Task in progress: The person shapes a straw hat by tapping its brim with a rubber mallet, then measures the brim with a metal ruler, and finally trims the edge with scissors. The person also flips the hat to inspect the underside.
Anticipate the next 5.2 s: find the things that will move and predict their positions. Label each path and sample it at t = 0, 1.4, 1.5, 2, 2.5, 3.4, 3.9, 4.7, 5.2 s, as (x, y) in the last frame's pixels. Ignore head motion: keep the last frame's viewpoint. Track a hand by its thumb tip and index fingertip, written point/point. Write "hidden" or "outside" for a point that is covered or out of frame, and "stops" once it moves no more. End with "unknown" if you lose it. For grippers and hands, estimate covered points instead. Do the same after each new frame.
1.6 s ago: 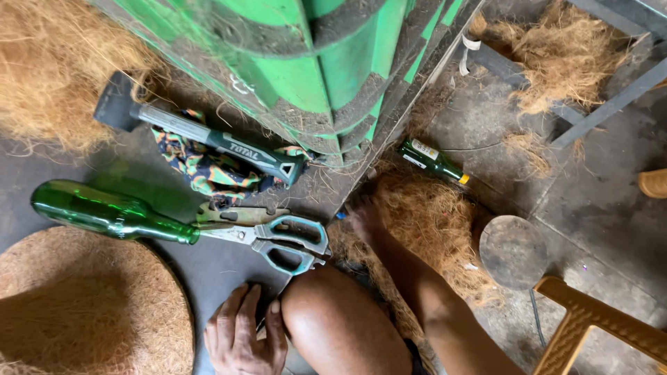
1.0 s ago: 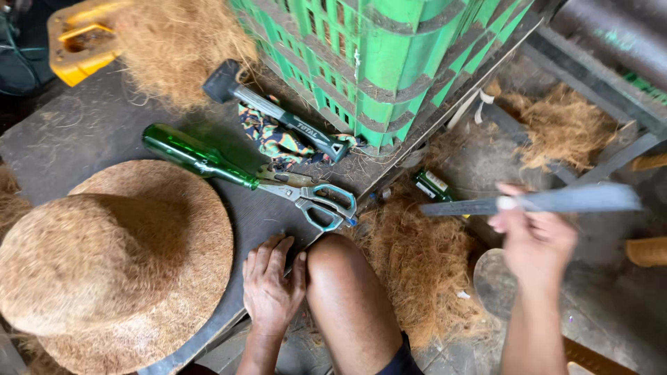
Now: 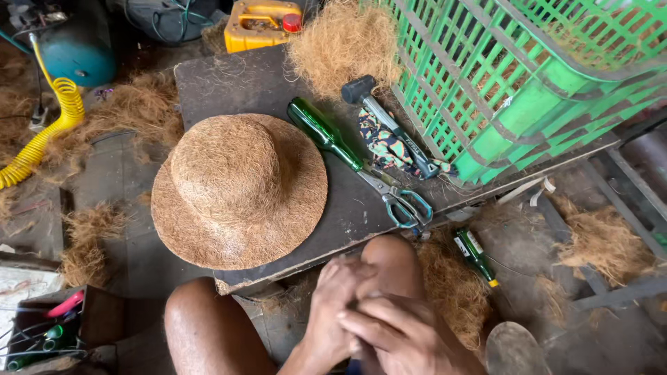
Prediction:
metal ruler: hidden (299, 314) (298, 311) (306, 320) (313, 324) (339, 265) (384, 242) (437, 280) (423, 285)
straw hat: (238, 190) (238, 190) (238, 190) (238, 190) (238, 190) (238, 190) (238, 190) (257, 189) (262, 188)
teal-handled scissors with flat metal tool: (394, 194) (429, 202) (447, 186) (421, 117) (439, 150) stops
green glass bottle: (323, 132) (323, 132) (323, 132) (323, 132) (357, 114) (433, 121) stops
left hand: (374, 311)/(376, 273) (342, 304)/(341, 291) (342, 302)/(342, 290) (349, 305)/(348, 295) (352, 312)/(350, 301) (343, 278)/(340, 288) (326, 282)/(324, 297) (308, 257)/(302, 242) (305, 254)/(306, 247)
right hand: (356, 336)/(342, 318) (424, 208)/(428, 202) (436, 190)/(443, 187) (422, 132)/(434, 103) (370, 150)/(387, 119) (348, 250)/(354, 264) (369, 241)/(364, 252) (389, 259)/(391, 248) (378, 267)/(382, 256)

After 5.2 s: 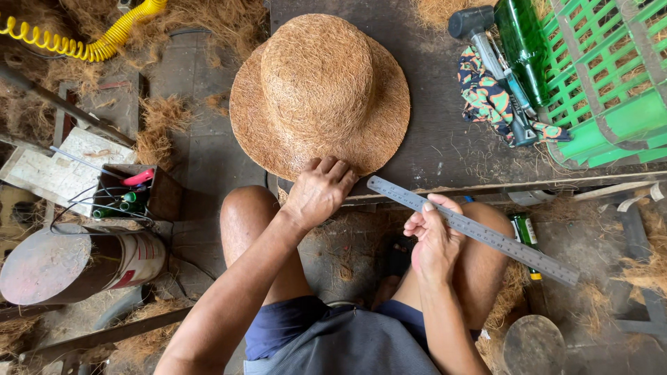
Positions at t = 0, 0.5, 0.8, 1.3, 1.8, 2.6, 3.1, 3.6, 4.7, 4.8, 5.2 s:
metal ruler: (472, 229) (460, 229) (458, 229) (452, 234) (453, 239) (501, 210) (480, 232) (491, 207) (470, 221) (466, 221) (479, 212)
straw hat: (320, 99) (323, 99) (330, 95) stops
left hand: (350, 180)/(350, 174) (366, 174)/(367, 168) (351, 156)/(354, 155) (281, 144)/(242, 124) (287, 148)/(247, 132) (371, 182)/(358, 162) (366, 168)/(361, 167) (378, 175)/(369, 162) (372, 166)/(370, 162) (372, 166)/(371, 163) (376, 161)/(370, 153)
right hand: (426, 205)/(432, 195) (418, 200)/(423, 191) (424, 198)/(430, 190) (421, 206)/(427, 198) (422, 204)/(427, 196) (444, 174)/(447, 169) (437, 201)/(438, 192) (430, 170)/(430, 165) (422, 185)/(426, 178) (419, 180)/(424, 173) (417, 171)/(421, 162)

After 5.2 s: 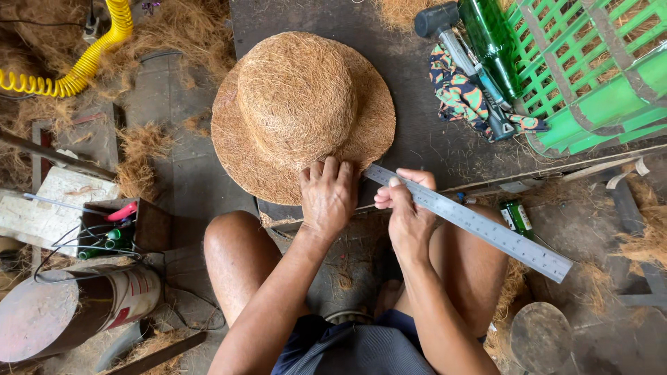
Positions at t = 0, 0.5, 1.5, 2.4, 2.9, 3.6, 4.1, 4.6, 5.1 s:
metal ruler: (463, 217) (469, 224) (467, 216) (464, 207) (463, 223) (495, 217) (455, 204) (461, 235) (493, 220)
straw hat: (302, 117) (303, 114) (305, 116) (299, 120) (304, 130) (303, 132) (302, 134) (311, 139) (309, 138)
left hand: (354, 175)/(348, 167) (349, 177)/(348, 172) (349, 175)/(351, 172) (345, 171)/(350, 163) (349, 186)/(357, 177) (345, 177)/(350, 169) (348, 186)/(353, 174) (346, 198)/(356, 179) (339, 192)/(348, 182)
right hand: (397, 181)/(400, 171) (423, 196)/(425, 187) (415, 183)/(419, 175) (423, 185)/(423, 177) (394, 180)/(400, 171) (449, 192)/(447, 182) (390, 184)/(390, 174) (387, 202)/(390, 190) (447, 197)/(448, 187)

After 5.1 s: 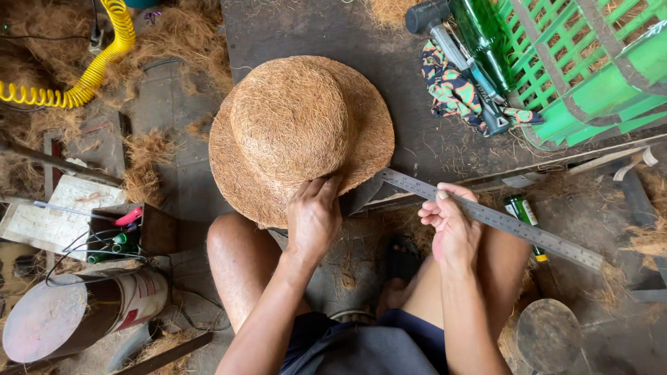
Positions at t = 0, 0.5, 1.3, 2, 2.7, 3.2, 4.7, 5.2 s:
metal ruler: (488, 216) (469, 232) (486, 236) (483, 233) (450, 226) (441, 236) (444, 217) (460, 216)
straw hat: (299, 139) (302, 142) (309, 132) (313, 125) (319, 127) (325, 124) (326, 116) (337, 95)
left hand: (331, 191)/(339, 181) (330, 210)/(340, 197) (339, 190)/(346, 178) (338, 189)/(345, 178) (355, 195)/(363, 185) (354, 196)/(361, 185) (327, 181)/(331, 170) (347, 155)/(351, 145)
right hand: (441, 194)/(442, 184) (401, 196)/(402, 185) (440, 212)/(441, 198) (401, 191)/(408, 176) (392, 189)/(397, 178) (382, 197)/(388, 188) (404, 186)/(389, 174) (420, 182)/(420, 169)

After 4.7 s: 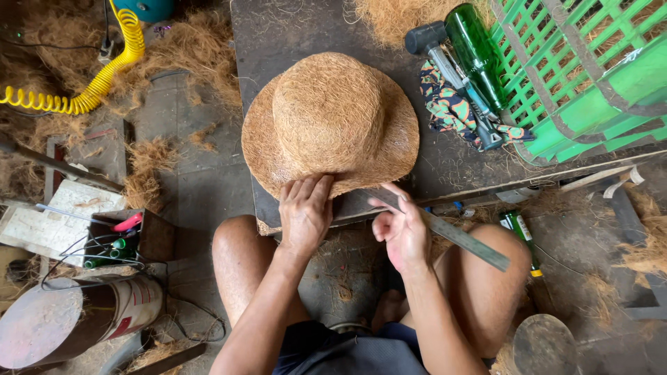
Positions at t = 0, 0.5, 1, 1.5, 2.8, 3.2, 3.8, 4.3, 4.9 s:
metal ruler: (440, 226) (456, 225) (490, 232) (453, 235) (441, 254) (460, 237) (453, 253) (456, 248) (456, 253)
straw hat: (329, 127) (340, 108) (346, 102) (321, 129) (308, 141) (307, 141) (339, 132) (340, 129) (341, 121)
left hand: (329, 190)/(332, 178) (348, 164)/(352, 155) (352, 155)/(354, 143) (309, 201)/(314, 187) (352, 196)/(356, 175) (345, 195)/(354, 182) (352, 195)/(362, 190) (351, 189)/(358, 184) (353, 174)/(359, 164)
right hand: (402, 195)/(387, 185) (418, 192)/(417, 180) (455, 202)/(455, 191) (419, 210)/(418, 201) (397, 214)/(399, 198) (432, 217)/(429, 203) (406, 211)/(410, 196) (411, 212)/(413, 198) (438, 235)/(437, 220)

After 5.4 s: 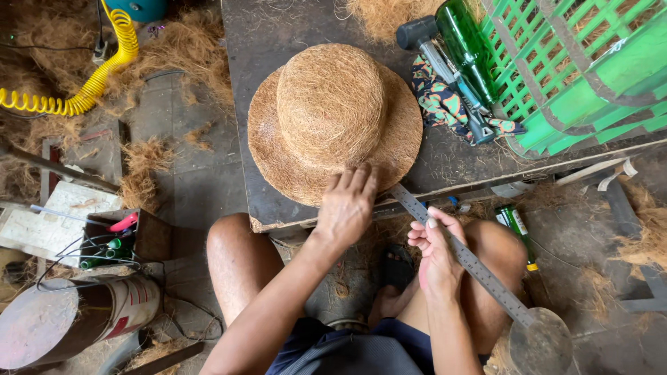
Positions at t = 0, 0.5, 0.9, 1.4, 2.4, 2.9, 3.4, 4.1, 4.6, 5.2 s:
metal ruler: (459, 251) (458, 240) (481, 228) (550, 30) (539, 46) (527, 107) (529, 213) (523, 234) (465, 250) (463, 255)
straw hat: (333, 122) (337, 124) (333, 107) (311, 12) (303, 26) (304, 62) (316, 127) (318, 143) stops
left hand: (365, 191)/(376, 174) (371, 183)/(378, 175) (362, 164)/(368, 158) (301, 25)/(262, 49) (303, 40)/(265, 60) (316, 88)/(321, 85) (309, 190)/(335, 190) (359, 214)/(368, 189) (354, 203)/(364, 185) (369, 200)/(375, 182)
right hand: (431, 222)/(432, 208) (430, 208)/(432, 193) (443, 187)/(435, 174) (507, 15)/(489, 16) (511, 29)/(484, 37) (516, 90)/(488, 92) (530, 218)/(522, 235) (508, 226)/(496, 217) (433, 225)/(433, 216) (407, 216)/(408, 207)

